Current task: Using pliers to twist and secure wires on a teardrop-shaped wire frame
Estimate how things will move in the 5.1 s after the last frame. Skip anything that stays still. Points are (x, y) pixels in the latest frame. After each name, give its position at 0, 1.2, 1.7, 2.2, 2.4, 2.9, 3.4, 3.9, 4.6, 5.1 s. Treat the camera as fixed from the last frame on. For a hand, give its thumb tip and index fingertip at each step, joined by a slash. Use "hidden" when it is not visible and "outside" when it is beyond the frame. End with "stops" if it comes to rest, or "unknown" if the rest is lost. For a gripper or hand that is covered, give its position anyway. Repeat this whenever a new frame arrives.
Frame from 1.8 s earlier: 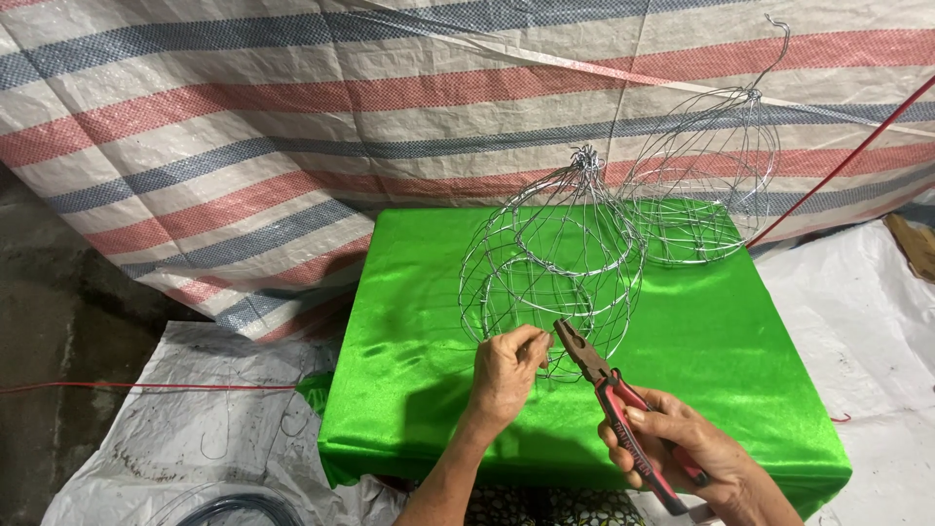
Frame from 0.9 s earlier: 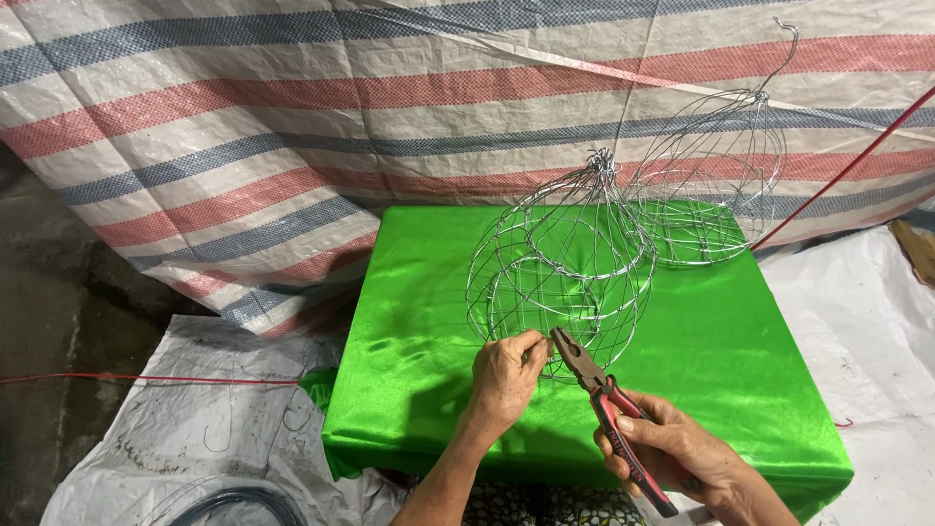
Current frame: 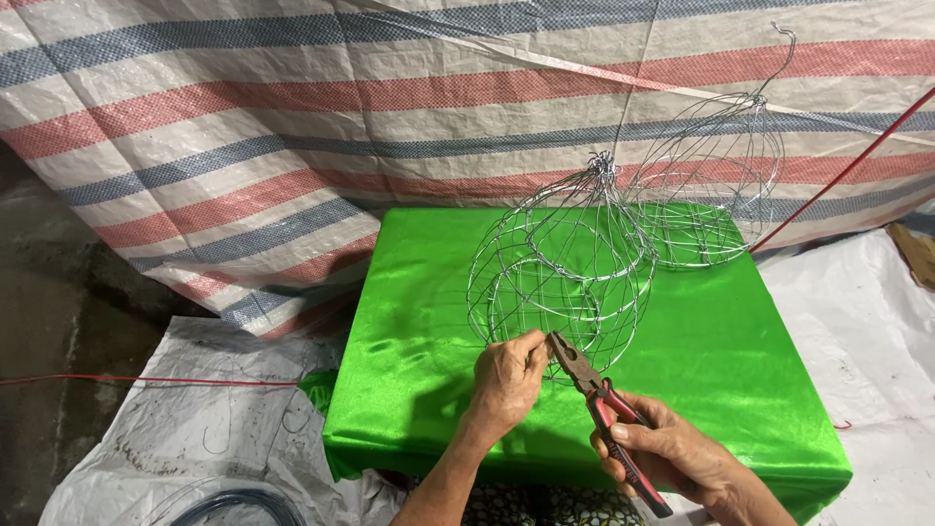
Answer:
red and black pliers: (603, 402) (590, 406) (587, 404) (587, 407) (609, 420) (657, 393) (697, 267) (642, 228) (683, 264) (619, 385)
left hand: (542, 347)/(541, 360) (528, 363)/(535, 369) (524, 364)/(533, 369) (525, 362)/(529, 370) (526, 355)/(535, 348) (541, 341)/(536, 326) (543, 334)/(543, 314) (531, 296)/(544, 294) (531, 295)/(529, 271) (548, 326)/(536, 292)
right hand: (613, 436)/(604, 421) (606, 434)/(583, 408) (599, 433)/(583, 414) (603, 428)/(584, 416) (626, 449)/(607, 437) (675, 421)/(652, 405) (692, 304)/(675, 272) (641, 261)/(627, 238) (669, 298)/(667, 260) (632, 411)/(607, 395)

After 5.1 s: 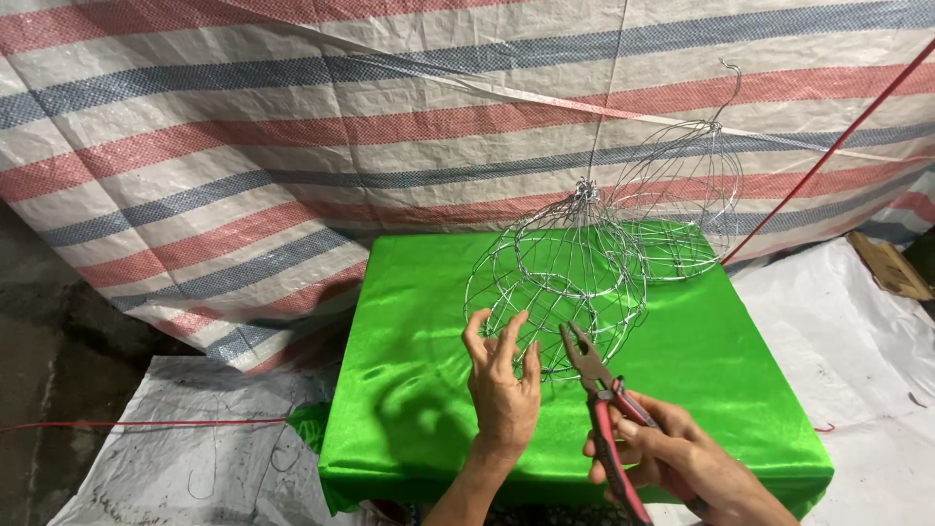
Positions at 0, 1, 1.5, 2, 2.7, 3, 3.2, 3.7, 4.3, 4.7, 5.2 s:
red and black pliers: (608, 400) (580, 377) (574, 381) (572, 379) (569, 382) (567, 385) (567, 387) (569, 384) (576, 383) (593, 384) (576, 381)
left hand: (536, 346)/(523, 313) (551, 323)/(539, 328) (549, 326)/(542, 320) (552, 326)/(542, 321) (555, 333)/(542, 327) (555, 336)/(543, 327) (554, 333)/(544, 324) (551, 330)/(543, 324) (549, 328)/(544, 325) (547, 329)/(542, 322) (538, 316)/(537, 301)
right hand: (622, 426)/(597, 411) (592, 396)/(572, 381) (583, 400)/(563, 391) (581, 394)/(560, 394) (577, 398)/(554, 389) (573, 401)/(552, 395) (574, 402)/(551, 397) (574, 403)/(555, 400) (583, 400)/(567, 396) (606, 404)/(579, 396) (585, 400)/(566, 404)

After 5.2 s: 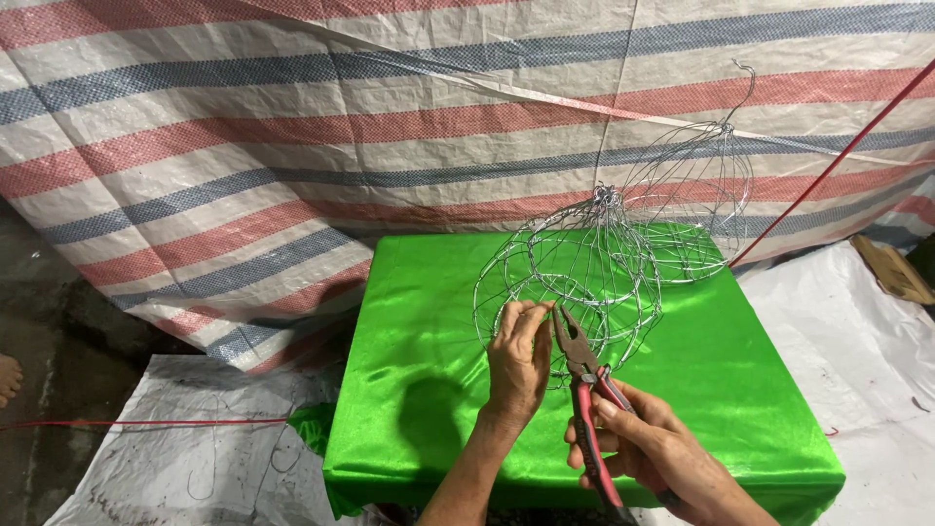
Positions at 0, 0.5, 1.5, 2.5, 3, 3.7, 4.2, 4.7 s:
red and black pliers: (592, 386) (602, 375) (595, 377) (619, 394) (653, 382) (629, 363) (635, 351) (623, 351)
left hand: (550, 318)/(549, 303) (551, 320)/(552, 319) (554, 321)/(551, 311) (549, 317)/(548, 300) (570, 342)/(561, 319) (559, 317)/(561, 302) (560, 316)/(561, 305) (557, 317)/(557, 310)
right hand: (601, 405)/(581, 409) (613, 392)/(592, 387) (605, 392)/(583, 389) (634, 416)/(610, 409) (665, 403)/(638, 395) (645, 383)/(621, 371) (660, 367)/(640, 368) (650, 367)/(621, 361)

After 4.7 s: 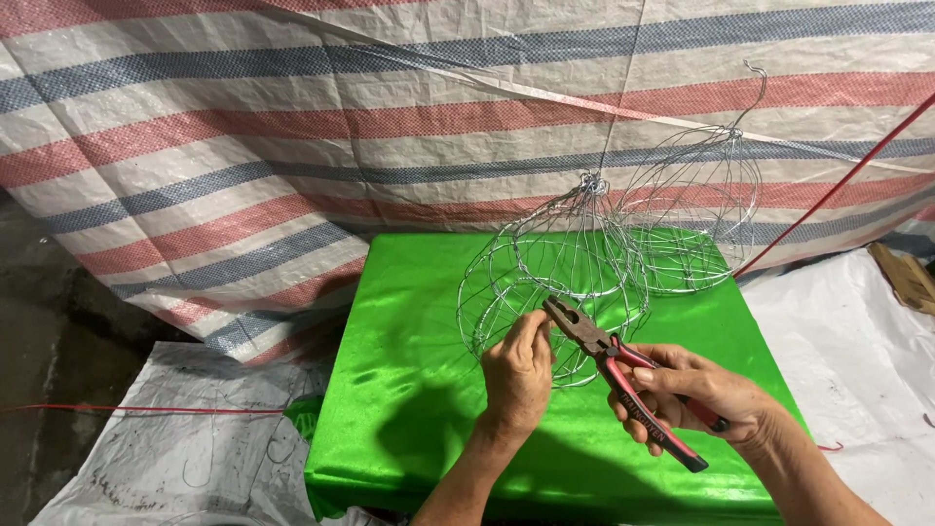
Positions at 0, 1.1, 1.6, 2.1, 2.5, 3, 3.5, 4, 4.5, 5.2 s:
red and black pliers: (615, 361) (595, 371) (620, 401) (645, 397) (633, 385) (629, 380) (619, 382) (642, 402) (692, 240) (659, 244)
left hand: (549, 324)/(549, 317) (532, 334)/(537, 321) (536, 330)/(528, 311) (558, 346)/(548, 319) (566, 332)/(567, 320) (568, 329)/(564, 327) (560, 339)/(563, 324) (562, 336)/(563, 316) (527, 320)/(503, 295) (514, 291)/(504, 307)
right hand: (642, 380)/(613, 371) (607, 395)/(592, 385) (638, 429)/(617, 421) (665, 421)/(640, 406) (651, 408)/(633, 400) (651, 404)/(628, 393) (638, 402)/(610, 386) (660, 430)/(637, 418) (664, 268)/(679, 255) (639, 270)/(648, 250)

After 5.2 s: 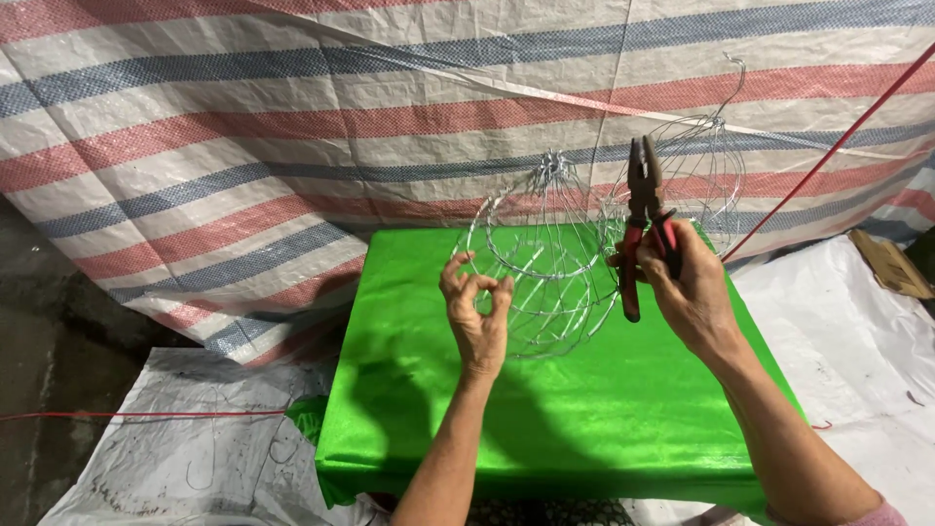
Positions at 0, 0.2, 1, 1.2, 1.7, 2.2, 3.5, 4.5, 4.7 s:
red and black pliers: (646, 225) (666, 234) (648, 346) (607, 369) (542, 374) (536, 363) (600, 370) (582, 374) (586, 373)
teardrop-shaped wire frame: (544, 260) (539, 245) (540, 282) (537, 281) (534, 275) stops
left hand: (510, 277)/(501, 293) (483, 267)/(476, 283) (472, 261)/(474, 267) (452, 294)/(450, 292) (510, 319)/(504, 306) (510, 318)/(504, 315) (509, 321)/(498, 316) (541, 333)/(532, 336) (540, 330)/(532, 335)
right hand: (628, 251)/(636, 232) (658, 275)/(661, 256) (648, 382)/(631, 361) (615, 399)/(593, 388) (551, 400)/(535, 392) (545, 383)/(525, 374) (614, 400)/(593, 389) (598, 398)/(576, 389) (600, 393)/(580, 385)

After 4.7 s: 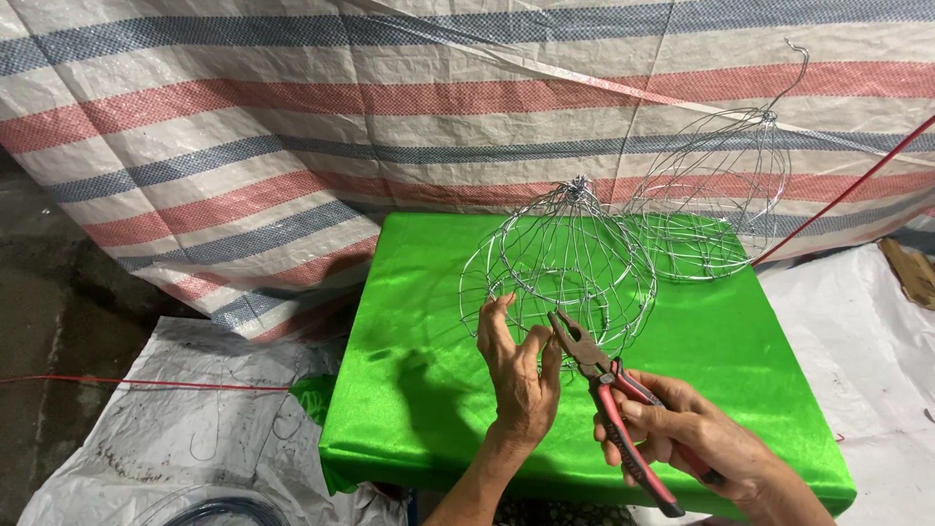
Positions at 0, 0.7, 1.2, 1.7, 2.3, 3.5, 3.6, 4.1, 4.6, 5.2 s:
red and black pliers: (609, 384) (610, 392) (645, 387) (637, 378) (630, 377) (627, 388) (626, 389) (653, 403) (634, 390) (640, 391)
left hand: (564, 337)/(554, 340) (571, 338)/(558, 342) (582, 335)/(576, 327) (593, 335)/(580, 341) (588, 333)/(576, 345) (587, 339)/(571, 345) (581, 338)/(570, 346) (590, 339)/(575, 345) stops
right hand: (625, 406)/(602, 395) (629, 422)/(604, 404) (666, 416)/(638, 398) (658, 406)/(628, 384) (650, 408)/(623, 390) (647, 414)/(618, 397) (643, 417)/(615, 396) (671, 434)/(644, 418) (655, 420)/(626, 399) (651, 413)/(638, 410)

